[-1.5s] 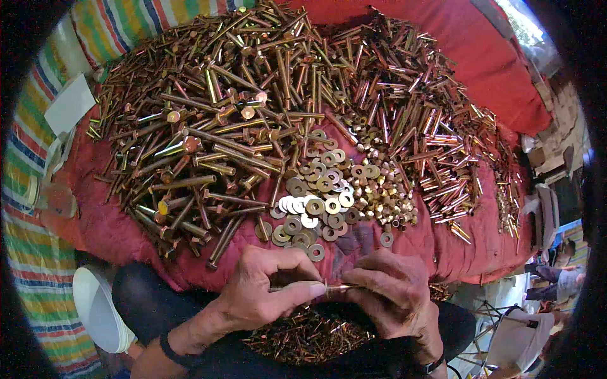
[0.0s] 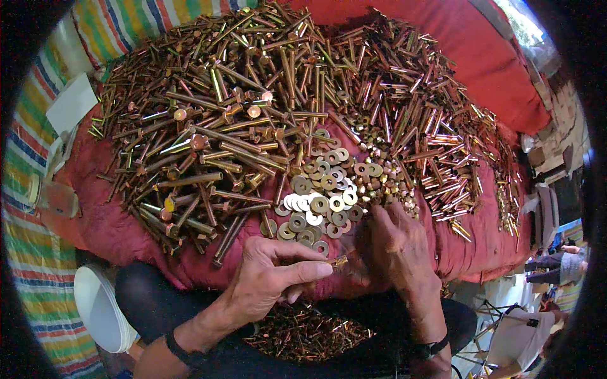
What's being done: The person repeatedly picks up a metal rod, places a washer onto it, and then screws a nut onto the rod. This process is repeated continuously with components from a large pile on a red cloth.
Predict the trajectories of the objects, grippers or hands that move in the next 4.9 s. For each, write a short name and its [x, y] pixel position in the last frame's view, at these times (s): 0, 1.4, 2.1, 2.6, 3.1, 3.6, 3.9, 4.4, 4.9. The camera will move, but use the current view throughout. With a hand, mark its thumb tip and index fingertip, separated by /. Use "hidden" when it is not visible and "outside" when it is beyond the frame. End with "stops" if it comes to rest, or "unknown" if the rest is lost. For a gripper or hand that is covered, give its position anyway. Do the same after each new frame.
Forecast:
left hand: [328, 269]/[327, 267] [331, 281]/[328, 281] [333, 280]/[328, 271] [334, 281]/[332, 277] [336, 280]/[336, 279] [331, 280]/[332, 282] [333, 279]/[334, 283] [271, 224]/[281, 199] [268, 220]/[266, 205]
right hand: [375, 226]/[379, 217] [356, 285]/[359, 264] [366, 274]/[366, 254] [363, 284]/[369, 261] [362, 280]/[373, 244] [350, 291]/[356, 262] [346, 290]/[353, 265] [409, 181]/[416, 174] [422, 179]/[416, 179]

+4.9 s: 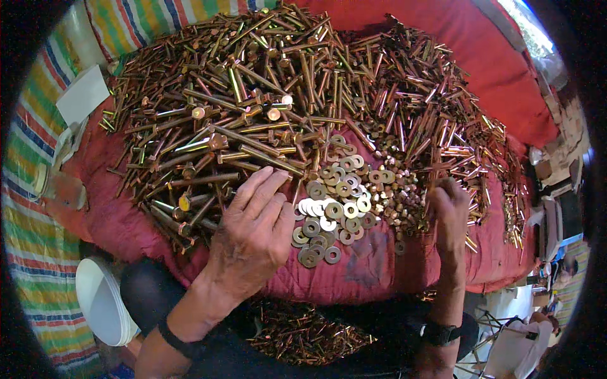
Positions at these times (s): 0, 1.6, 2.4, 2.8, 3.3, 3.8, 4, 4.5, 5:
long brass hex bolt: hidden [316, 258] [321, 269] [334, 280] [319, 273] [320, 275] [316, 287] [322, 276] [317, 272]
copper-colored metal sleeve: hidden [382, 239] [360, 270] [398, 250] [367, 256] [372, 252] [326, 284] [313, 276] hidden
flat metal washer: hidden [355, 247] [346, 256] [355, 276] [344, 270] [335, 269] hidden hidden hidden
left hand: [282, 224]/[281, 209] [331, 262]/[331, 247] [328, 275]/[336, 259] [349, 286]/[347, 275] [337, 279]/[338, 271] [322, 252]/[338, 252] [332, 264]/[342, 262] [337, 282]/[340, 273] [339, 274]/[339, 276]
right hand: [433, 189]/[427, 189] [368, 255]/[364, 247] [352, 284]/[359, 258] [432, 220]/[399, 227] [392, 228]/[369, 236] [354, 254]/[377, 225] [343, 280]/[346, 259] [395, 240]/[403, 232] [387, 255]/[382, 240]

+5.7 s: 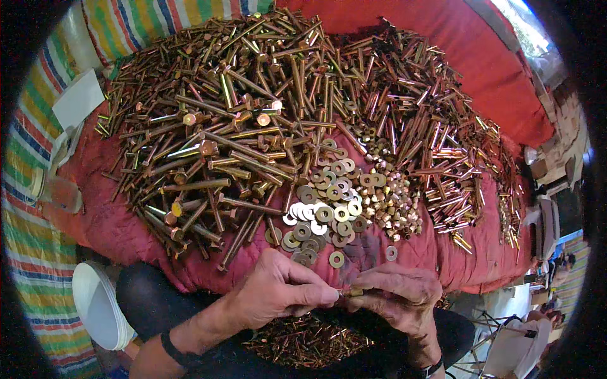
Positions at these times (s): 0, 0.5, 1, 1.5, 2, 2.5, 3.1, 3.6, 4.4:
left hand: [332, 294]/[330, 301] [334, 293]/[334, 290] [335, 291]/[335, 290] [332, 290]/[332, 291] [288, 236]/[291, 216] [286, 220]/[288, 207] [299, 220]/[299, 205] [298, 198]/[299, 192] [342, 205]/[348, 178]
right hand: [355, 300]/[355, 284] [365, 289]/[372, 278] [358, 291]/[366, 268] [348, 299]/[352, 268] [434, 205]/[443, 189] [424, 202]/[431, 179] [421, 185]/[427, 180] [369, 268]/[364, 250] [372, 251]/[373, 241]

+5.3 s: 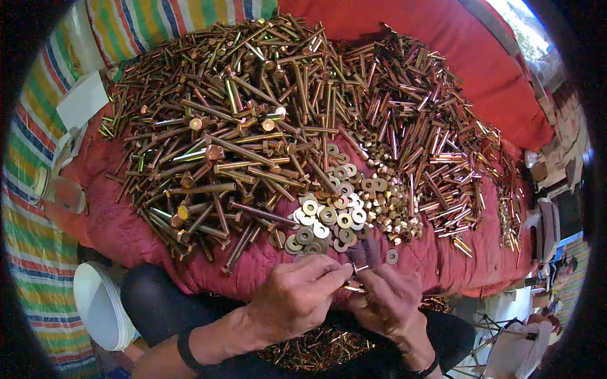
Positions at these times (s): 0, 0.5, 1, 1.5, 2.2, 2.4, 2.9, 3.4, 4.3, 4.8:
long brass hex bolt: [332, 277] [335, 281] [320, 276] [320, 286] [316, 277] [316, 271] [322, 292] [328, 289] stops
copper-colored metal sleeve: [355, 289] [397, 255] [387, 251] [330, 283] [305, 276] hidden hidden hidden hidden hidden
small brass nut: hidden hidden hidden hidden hidden [389, 237] [359, 288] [368, 286] stops
left hand: [339, 282]/[348, 266] [352, 287]/[353, 271] [338, 281]/[342, 271] [337, 269]/[345, 265] [334, 281]/[339, 275] [337, 273]/[339, 268] [334, 287]/[335, 298] [344, 295]/[343, 288] [346, 294]/[343, 296] [347, 295]/[346, 297]
right hand: [358, 291]/[361, 268] [431, 233]/[399, 221] [390, 247]/[399, 220] [338, 279]/[341, 252] [391, 243]/[395, 234] [393, 252]/[393, 235] [362, 299]/[363, 276] [375, 277]/[375, 283] [364, 297]/[370, 271] [370, 288]/[372, 280]

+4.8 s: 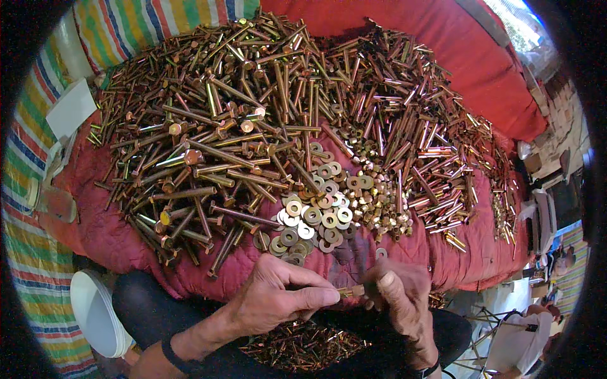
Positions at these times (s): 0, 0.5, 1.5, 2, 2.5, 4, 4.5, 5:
long brass hex bolt: hidden hidden [270, 186] [286, 254] [311, 270] [324, 288] [302, 285] [300, 275]
copper-colored metal sleeve: hidden hidden [349, 254] [357, 245] [344, 273] [386, 258] [360, 254] [288, 275]
flat metal washer: hidden hidden hidden hidden [332, 263] [349, 283] [320, 275] hidden
left hand: [334, 296]/[334, 298] [329, 300]/[329, 304] [265, 202]/[275, 185] [296, 253]/[307, 251] [320, 279]/[325, 259] [339, 294]/[341, 281] [310, 266]/[318, 267] [320, 276]/[319, 273]
right hand: [358, 289]/[361, 280] [350, 296]/[352, 288] [343, 268]/[341, 253] [347, 254]/[352, 234] [335, 276]/[339, 260] [426, 230]/[394, 242] [345, 251]/[360, 229] [388, 244]/[393, 235]

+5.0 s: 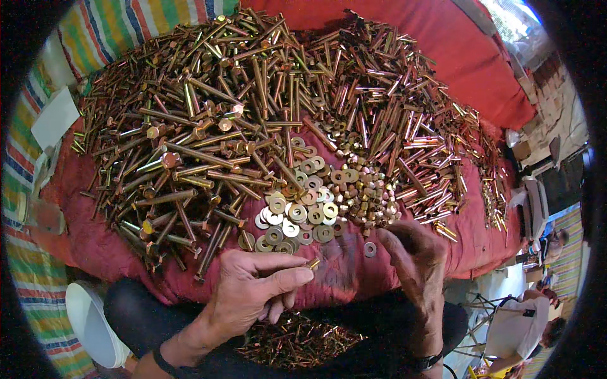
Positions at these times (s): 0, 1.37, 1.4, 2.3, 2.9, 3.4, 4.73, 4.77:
long brass hex bolt: [287, 275] [299, 289] [299, 289] [298, 290] [299, 294] [308, 333] hidden hidden
small brass nut: hidden [338, 278] [336, 281] [336, 286] [335, 291] hidden hidden hidden
left hand: [307, 274]/[307, 271] [307, 286]/[310, 295] [308, 287]/[310, 298] [314, 295]/[316, 297] [318, 297]/[320, 301] [306, 292]/[304, 284] [243, 261]/[242, 252] [244, 261]/[243, 253]
right hand: [377, 238]/[381, 228] [339, 288]/[335, 270] [338, 291]/[335, 273] [336, 299]/[340, 276] [334, 301]/[338, 267] [388, 229]/[391, 231] [339, 251]/[335, 234] [340, 250]/[337, 234]

